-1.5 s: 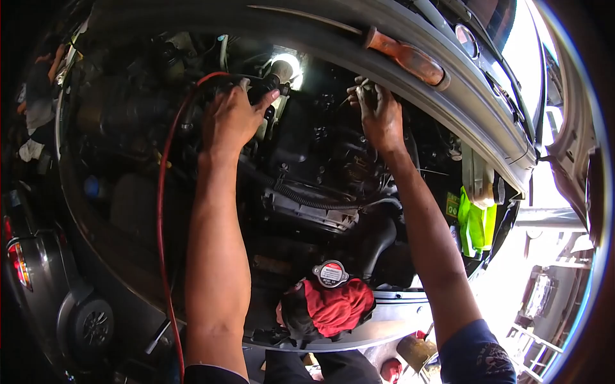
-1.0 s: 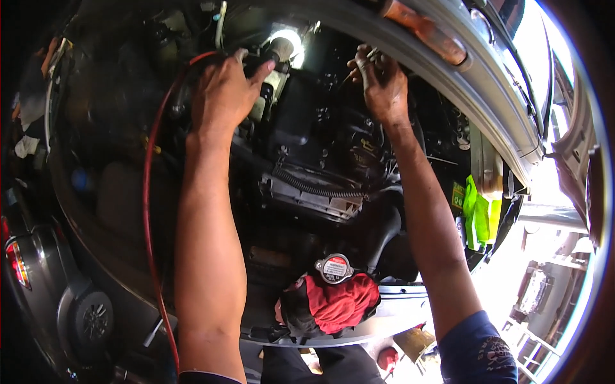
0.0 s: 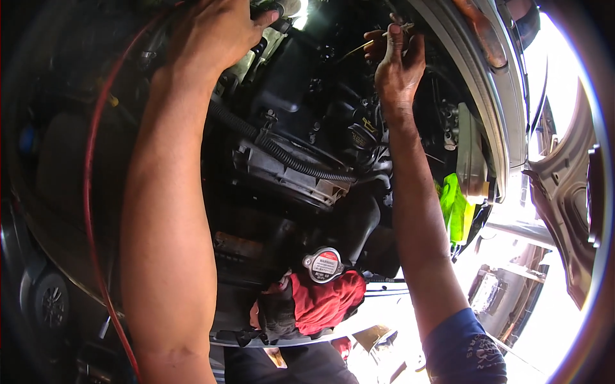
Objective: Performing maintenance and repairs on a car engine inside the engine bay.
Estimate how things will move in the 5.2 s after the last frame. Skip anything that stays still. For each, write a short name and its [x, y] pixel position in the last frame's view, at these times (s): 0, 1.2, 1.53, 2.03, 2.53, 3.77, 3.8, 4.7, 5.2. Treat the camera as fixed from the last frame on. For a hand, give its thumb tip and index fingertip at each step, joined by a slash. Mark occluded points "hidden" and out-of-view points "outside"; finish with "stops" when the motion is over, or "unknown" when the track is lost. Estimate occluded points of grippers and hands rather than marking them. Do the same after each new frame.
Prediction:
metal T-handle wrench: [366, 44] [355, 35] [353, 33] [353, 33] [352, 35] [356, 44] [356, 43] [363, 45] [352, 40]
left hand: [273, 12]/outside [280, 19]/outside [275, 16]/outside [276, 18]/outside [278, 20]/outside [272, 20]/outside [272, 20]/outside [274, 16]/outside [277, 19]/[246, 1]
right hand: [396, 25]/[386, 28] [375, 7]/[369, 9] [369, 10]/[365, 4] [364, 12]/[363, 4] [365, 16]/[363, 10] [369, 27]/[373, 28] [371, 25]/[375, 26] [374, 31]/[390, 37] [363, 33]/[364, 25]

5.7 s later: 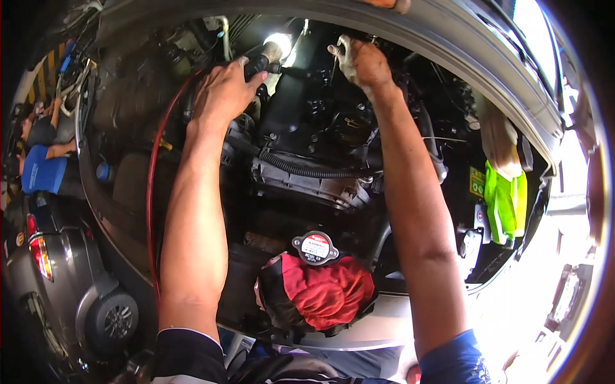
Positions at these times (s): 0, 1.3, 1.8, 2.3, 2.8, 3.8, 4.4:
left hand: [264, 74]/[244, 61] [336, 38]/[335, 33] [323, 2]/[324, 2] [339, 3]/[340, 2] [332, 8]/[331, 8] [335, 12]/[334, 9] [334, 6]/[342, 5]
right hand: [334, 51]/[340, 40] [337, 47]/[334, 47] [346, 11]/[338, 6] [357, 15]/[333, 11] [350, 18]/[326, 17] [353, 22]/[327, 18] [366, 20]/[350, 18]

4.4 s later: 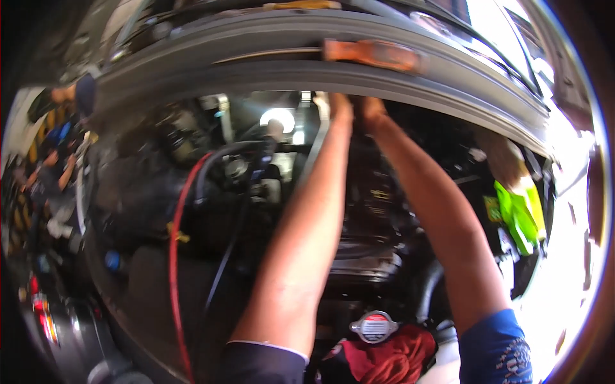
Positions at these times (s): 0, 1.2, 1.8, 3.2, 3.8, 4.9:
left hand: [327, 72]/[332, 70] [325, 76]/[333, 78] [303, 72]/[313, 82] [346, 143]/[338, 140] [342, 146]/[334, 144] [338, 150]/[328, 145]
right hand: [358, 81]/[341, 82] [345, 72]/[333, 74] [352, 92]/[323, 101] [342, 117]/[348, 109] [341, 114]/[343, 107] [336, 124]/[338, 110]

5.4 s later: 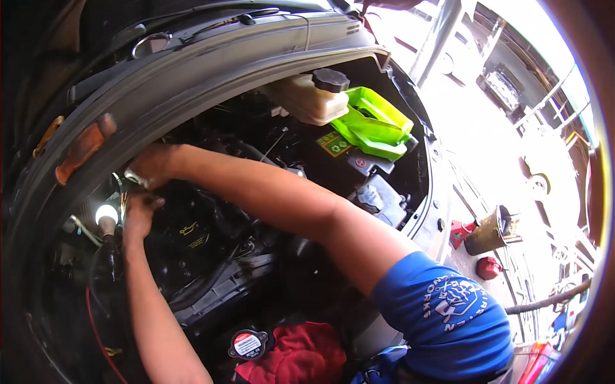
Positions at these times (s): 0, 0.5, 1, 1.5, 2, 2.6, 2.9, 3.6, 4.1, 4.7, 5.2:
metal T-handle wrench: [140, 189] [147, 185] [156, 183] [155, 180] [156, 181] [155, 182] [145, 189] [145, 186] [146, 188] [148, 183] [152, 182]
left hand: [162, 203]/[154, 201] [165, 196]/[159, 196] [169, 197]/[165, 196] [170, 199]/[166, 196] [171, 199]/[165, 196] [173, 198]/[165, 197] [166, 201]/[160, 203] [164, 202]/[157, 200] [165, 203]/[158, 202] [164, 202]/[156, 201] [169, 195]/[160, 197]
right hand: [146, 190]/[138, 175] [148, 185]/[139, 166] [144, 173]/[142, 161] [146, 174]/[143, 160] [146, 180]/[149, 167] [137, 176]/[143, 159] [142, 178]/[130, 162] [146, 177]/[131, 167] [147, 180]/[138, 167] [152, 188]/[144, 174] [154, 177]/[140, 169]

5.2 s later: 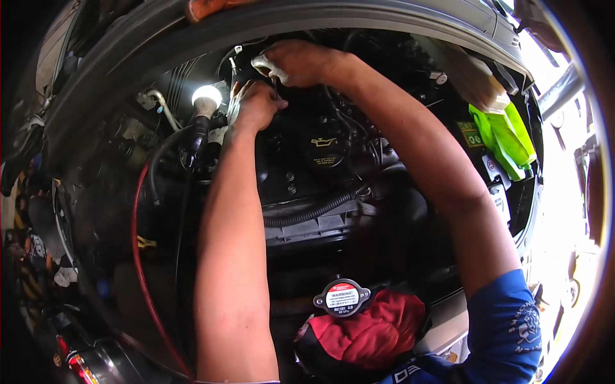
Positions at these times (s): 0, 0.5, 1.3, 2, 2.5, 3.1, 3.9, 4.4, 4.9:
right hand: [282, 79]/[267, 65] [273, 79]/[269, 70] [272, 73]/[272, 61] [275, 70]/[271, 59] [269, 72]/[268, 60] [270, 76]/[267, 61] [269, 61]/[267, 49] [269, 66]/[272, 54] [272, 66]/[271, 54]

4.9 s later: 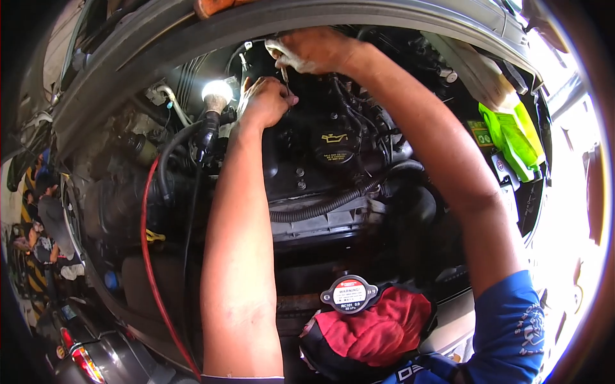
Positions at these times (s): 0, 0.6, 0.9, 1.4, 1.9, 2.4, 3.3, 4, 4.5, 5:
right hand: [282, 62]/[281, 50] [287, 57]/[284, 50] [285, 55]/[291, 52] [280, 72]/[281, 60] [274, 70]/[283, 59] [283, 65]/[293, 59] [289, 65]/[290, 54] [282, 63]/[285, 52] [283, 70]/[285, 58] [284, 73]/[284, 66]

